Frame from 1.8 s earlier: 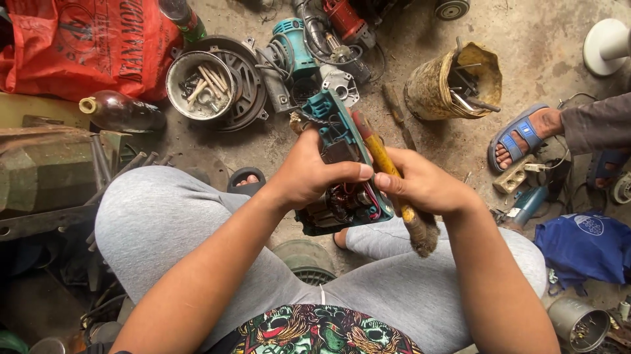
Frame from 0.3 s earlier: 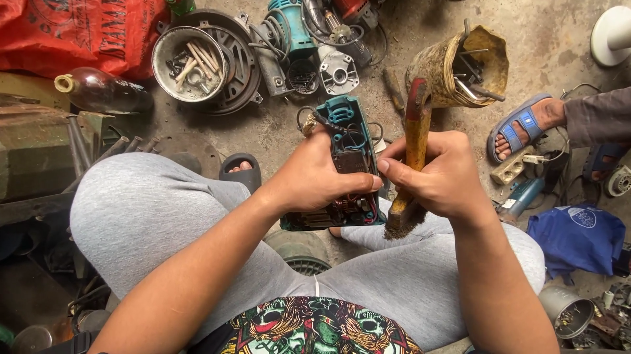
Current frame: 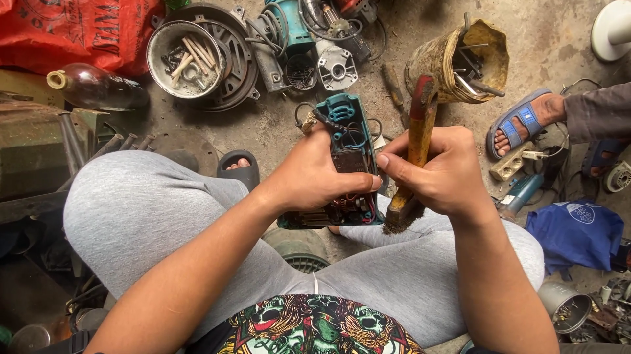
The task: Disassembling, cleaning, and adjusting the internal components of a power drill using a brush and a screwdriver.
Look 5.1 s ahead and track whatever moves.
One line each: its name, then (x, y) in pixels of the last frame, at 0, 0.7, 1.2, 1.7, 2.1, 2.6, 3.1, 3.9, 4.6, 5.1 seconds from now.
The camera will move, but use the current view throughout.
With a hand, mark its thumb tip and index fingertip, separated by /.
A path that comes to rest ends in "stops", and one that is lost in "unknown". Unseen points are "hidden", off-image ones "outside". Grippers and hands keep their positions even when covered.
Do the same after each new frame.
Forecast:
left hand: (364, 186)/(363, 159) (368, 195)/(370, 160) (369, 197)/(368, 162) (379, 203)/(366, 180) (379, 197)/(363, 182) (376, 189)/(367, 169) (374, 195)/(365, 182) (373, 175)/(352, 172) (373, 179)/(367, 159) (376, 183)/(367, 163)
right hand: (382, 159)/(385, 163) (383, 155)/(386, 163) (418, 141)/(412, 149) (502, 101)/(507, 107) (424, 121)/(444, 151) (459, 106)/(474, 129) (443, 114)/(452, 133) (480, 101)/(463, 104) (405, 124)/(487, 133) (407, 114)/(481, 124)

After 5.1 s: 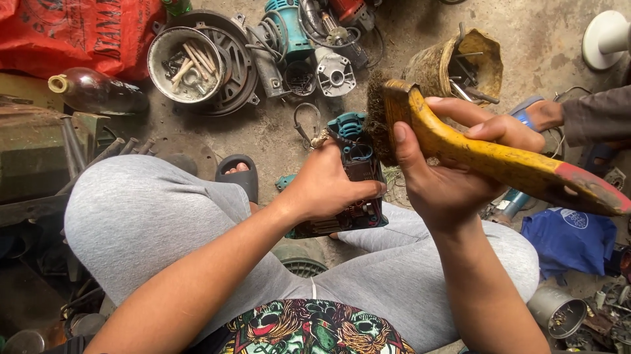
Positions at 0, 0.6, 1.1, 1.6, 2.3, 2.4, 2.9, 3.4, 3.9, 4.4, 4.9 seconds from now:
left hand: (376, 188)/(367, 169) (370, 180)/(359, 176) (369, 176)/(350, 177) (374, 193)/(364, 182) (372, 196)/(364, 190) (372, 195)/(357, 192) (371, 196)/(362, 188) (373, 202)/(353, 196) (372, 200)/(360, 194) (372, 199)/(364, 186) (374, 206)/(358, 198)
right hand: (408, 122)/(479, 132) (408, 162)/(463, 144) (418, 178)/(452, 170) (413, 146)/(463, 154) (417, 158)/(455, 160) (425, 175)/(465, 169) (426, 172)/(449, 170) (417, 160)/(465, 159) (421, 173)/(452, 176) (430, 198)/(443, 181) (429, 183)/(467, 161)

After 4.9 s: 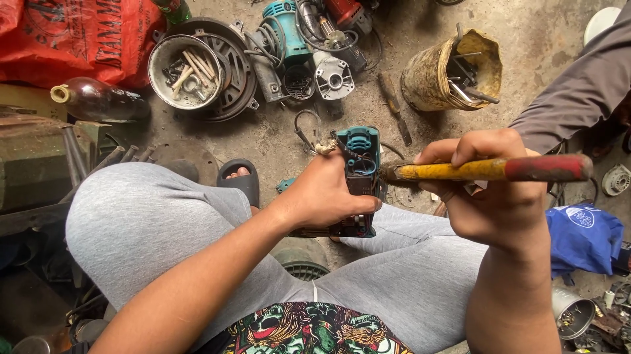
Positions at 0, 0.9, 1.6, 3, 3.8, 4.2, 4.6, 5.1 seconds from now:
left hand: (371, 204)/(356, 196) (375, 217)/(366, 196) (372, 209)/(366, 187) (373, 208)/(361, 194) (372, 207)/(365, 190) (371, 208)/(368, 181) (372, 211)/(369, 188) (372, 209)/(366, 191)
right hand: (426, 180)/(462, 156) (394, 164)/(418, 137) (390, 157)/(411, 146) (414, 153)/(440, 142) (393, 169)/(416, 158) (394, 165)/(413, 158) (396, 175)/(419, 161) (394, 174)/(415, 162)

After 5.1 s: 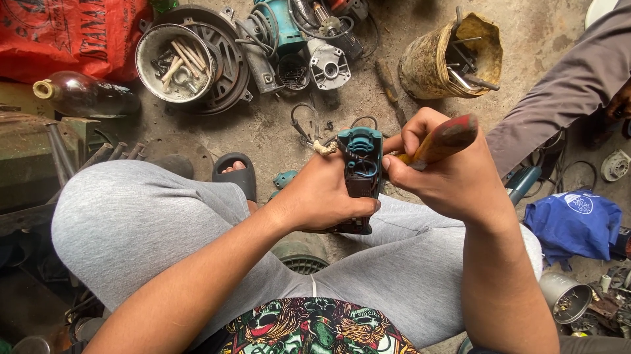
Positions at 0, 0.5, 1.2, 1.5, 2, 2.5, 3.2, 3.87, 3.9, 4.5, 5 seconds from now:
left hand: (369, 204)/(363, 185) (370, 206)/(362, 188) (369, 205)/(360, 185) (369, 203)/(372, 167) (368, 204)/(364, 185) (370, 206)/(364, 186) (370, 200)/(357, 191) (372, 200)/(363, 184) (373, 199)/(362, 184) (372, 173)/(360, 183) (354, 138)/(355, 165)
right hand: (391, 167)/(412, 154) (389, 171)/(416, 156) (391, 168)/(413, 159) (390, 176)/(416, 161) (390, 172)/(415, 163) (387, 173)/(410, 161) (386, 188)/(413, 174) (442, 171)/(457, 142) (436, 178)/(450, 146) (426, 183)/(442, 149) (421, 183)/(442, 165)

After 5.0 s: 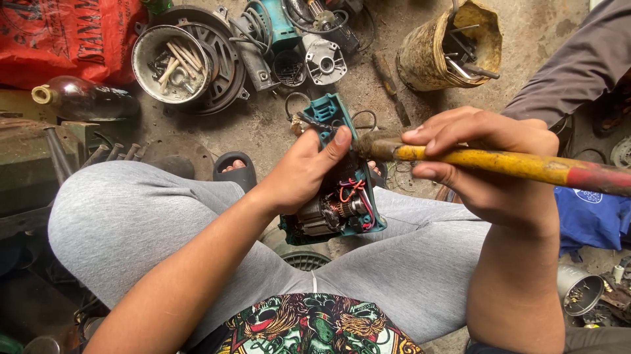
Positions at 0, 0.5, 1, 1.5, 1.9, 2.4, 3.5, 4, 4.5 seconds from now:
left hand: (345, 133)/(350, 160) (339, 136)/(337, 158) (342, 143)/(334, 160) (350, 147)/(334, 163) (351, 141)/(342, 159) (351, 143)/(335, 162) (347, 137)/(321, 158) (342, 126)/(318, 155) (337, 121)/(331, 151)
right hand: (415, 176)/(435, 156) (432, 235)/(446, 221) (431, 233)/(449, 221) (417, 221)/(434, 208) (408, 203)/(421, 180) (399, 195)/(409, 169) (403, 206)/(414, 203) (400, 195)/(407, 191) (366, 195)/(376, 197)

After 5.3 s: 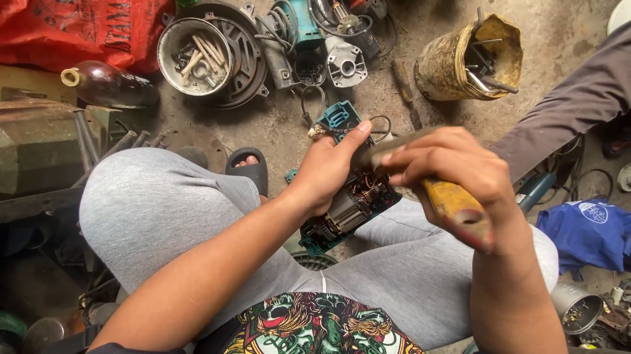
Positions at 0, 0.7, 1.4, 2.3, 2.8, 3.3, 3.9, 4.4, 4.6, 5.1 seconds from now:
left hand: (360, 126)/(358, 156) (358, 125)/(373, 148) (370, 139)/(371, 173) (400, 212)/(375, 206) (398, 222)/(360, 222) (397, 180)/(375, 158) (390, 180)/(359, 147) (390, 183)/(365, 163) (395, 180)/(369, 163) (313, 84)/(336, 109)
right hand: (393, 184)/(403, 185) (420, 146)/(429, 148) (442, 156)/(447, 153) (387, 169)/(366, 162) (377, 151)/(367, 149) (385, 136)/(383, 131) (428, 98)/(437, 126) (422, 102)/(433, 133) (419, 91)/(435, 130) (378, 158)/(365, 158)

